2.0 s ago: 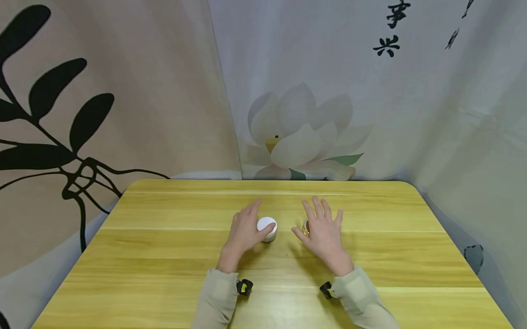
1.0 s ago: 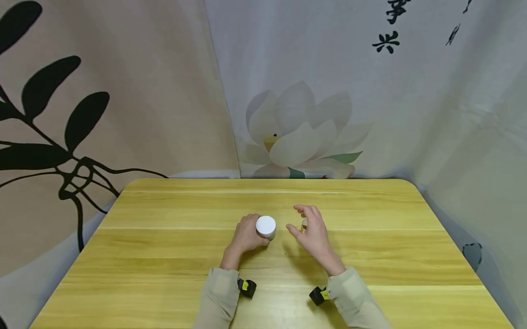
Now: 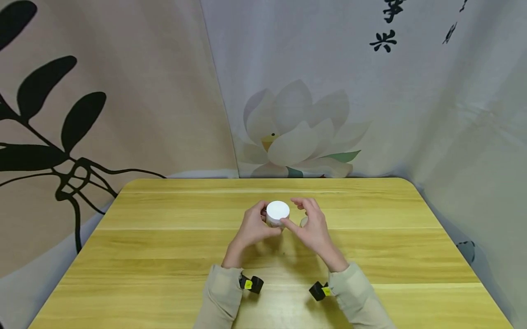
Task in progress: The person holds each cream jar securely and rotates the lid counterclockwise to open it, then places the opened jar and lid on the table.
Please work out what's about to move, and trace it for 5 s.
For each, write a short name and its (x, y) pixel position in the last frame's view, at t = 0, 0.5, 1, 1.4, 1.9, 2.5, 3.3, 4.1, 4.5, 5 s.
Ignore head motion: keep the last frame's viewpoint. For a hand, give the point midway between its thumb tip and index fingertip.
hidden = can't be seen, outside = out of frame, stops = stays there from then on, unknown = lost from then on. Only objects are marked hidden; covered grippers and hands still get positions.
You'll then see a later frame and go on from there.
white jar lid: (278, 211) (288, 209) stops
frosted glass cream jar: (278, 222) (287, 220) stops
left hand: (273, 218) (282, 216) stops

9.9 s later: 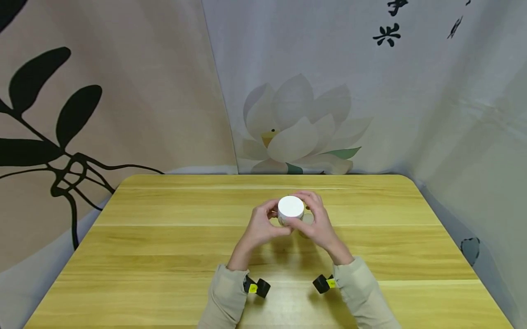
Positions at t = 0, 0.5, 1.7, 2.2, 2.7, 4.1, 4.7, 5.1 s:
white jar lid: (291, 207) (290, 207) (289, 206) (290, 206) (293, 205) (331, 219) (335, 227) (335, 234)
frosted glass cream jar: (288, 218) (287, 218) (287, 218) (287, 218) (288, 218) (267, 215) stops
left hand: (285, 215) (284, 215) (284, 215) (285, 215) (285, 216) (263, 217) stops
right hand: (283, 208) (285, 209) (284, 205) (285, 207) (290, 206) (322, 219) (329, 230) (327, 236)

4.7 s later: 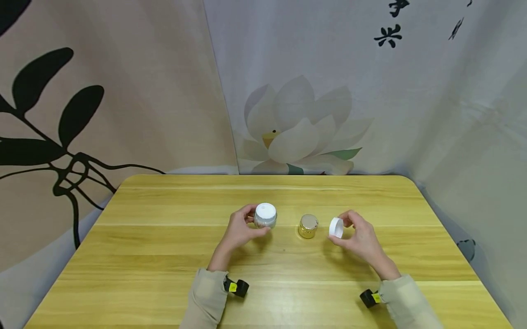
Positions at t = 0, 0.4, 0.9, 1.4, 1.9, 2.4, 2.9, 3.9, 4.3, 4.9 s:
white jar lid: (336, 228) (336, 235) (337, 241) stops
frosted glass cream jar: (265, 216) (264, 217) (264, 216) (262, 217) (261, 220) (262, 226) stops
left hand: (261, 218) (260, 219) (259, 218) (258, 220) (257, 223) (258, 227) (258, 229) (291, 218) (303, 225) (303, 229)
right hand: (329, 231) (328, 237) (327, 243) stops

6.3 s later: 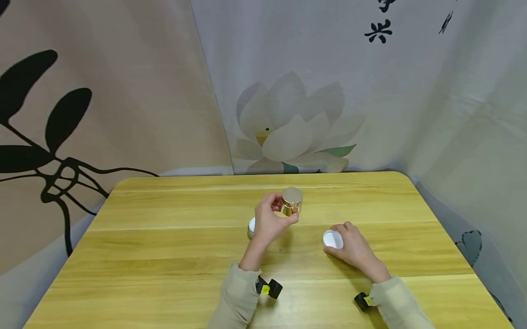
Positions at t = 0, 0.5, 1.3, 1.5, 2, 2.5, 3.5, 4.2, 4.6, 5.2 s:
right hand: (323, 238) (320, 226) (292, 201) (285, 200) stops

